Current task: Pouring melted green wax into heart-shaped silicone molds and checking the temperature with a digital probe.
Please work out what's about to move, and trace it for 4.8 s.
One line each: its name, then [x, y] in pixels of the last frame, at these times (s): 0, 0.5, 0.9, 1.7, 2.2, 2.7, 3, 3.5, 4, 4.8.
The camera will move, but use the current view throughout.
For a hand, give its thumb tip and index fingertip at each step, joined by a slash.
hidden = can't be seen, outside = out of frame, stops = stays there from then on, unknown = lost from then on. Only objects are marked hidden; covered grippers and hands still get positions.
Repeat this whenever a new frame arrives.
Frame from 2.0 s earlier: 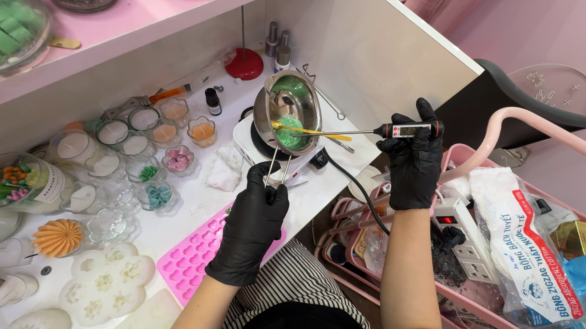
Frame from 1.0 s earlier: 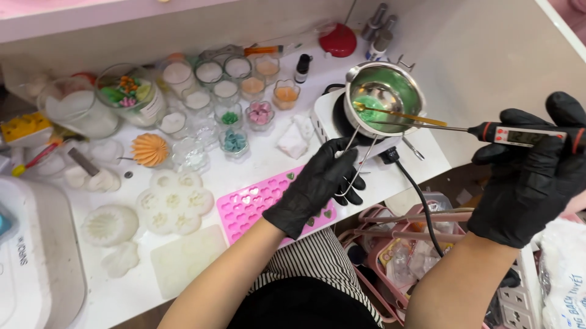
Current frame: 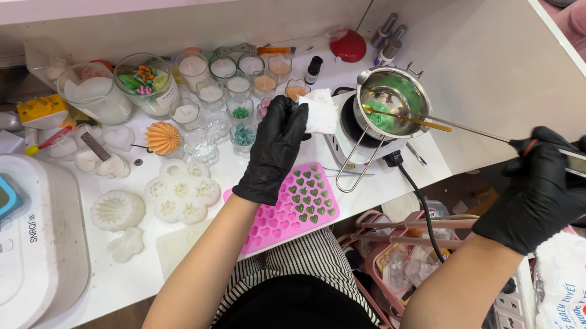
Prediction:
digital probe thermometer: [540, 151] [493, 158] [472, 176] [502, 201] [444, 164] [418, 156] stops
gold stirring spoon: [407, 119] [407, 119] [407, 119] [407, 119] [407, 119] [407, 119] [407, 119] [406, 110] [429, 100] [444, 92]
white cotton wipe: [318, 111] [336, 119] [315, 134] [310, 136] stops
left hand: [305, 115]/[301, 110] [315, 141]/[310, 142] [298, 137]/[296, 135] [299, 130]/[297, 129] [286, 169]/[281, 161] [220, 201]/[218, 190] [215, 202]/[213, 189] [209, 201]/[208, 188] [208, 201]/[208, 187] [208, 198]/[207, 184]
right hand: [542, 142]/[550, 138] [497, 162]/[517, 149] [471, 177]/[495, 164] [496, 197]/[521, 201] [474, 176]/[455, 159] [430, 160]/[435, 152] [417, 171]/[422, 165] [446, 116]/[450, 107] [438, 106]/[435, 107] [452, 102]/[448, 99]

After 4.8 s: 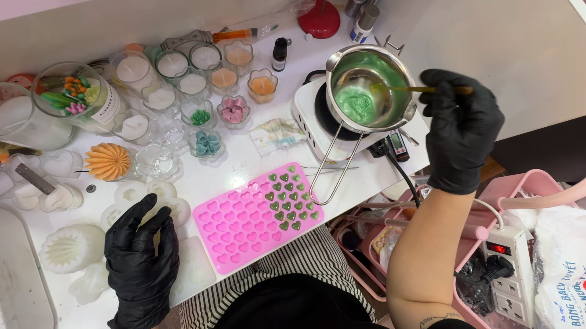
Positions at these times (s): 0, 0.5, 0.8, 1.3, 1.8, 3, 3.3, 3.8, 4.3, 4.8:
gold stirring spoon: [420, 89] [416, 98] [406, 100] [413, 87] [418, 102] [409, 101] [408, 102] [403, 101] [392, 101] [384, 95]
right hand: [434, 87]/[429, 83] [446, 84]/[433, 84] [437, 85]/[422, 87] [446, 75]/[431, 74] [428, 101]/[429, 103] [424, 99]/[424, 100] [422, 99]/[421, 102] [418, 99]/[418, 101] [406, 97]/[405, 99] [400, 96]/[397, 91]

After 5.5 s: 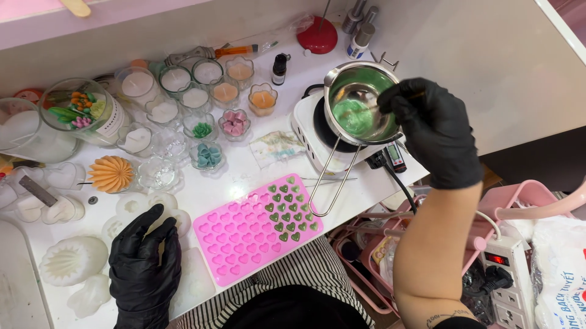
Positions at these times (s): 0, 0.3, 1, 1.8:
right hand: [401, 103]/[395, 97] [410, 97]/[405, 90] [392, 101]/[387, 93] [384, 102]/[382, 94]

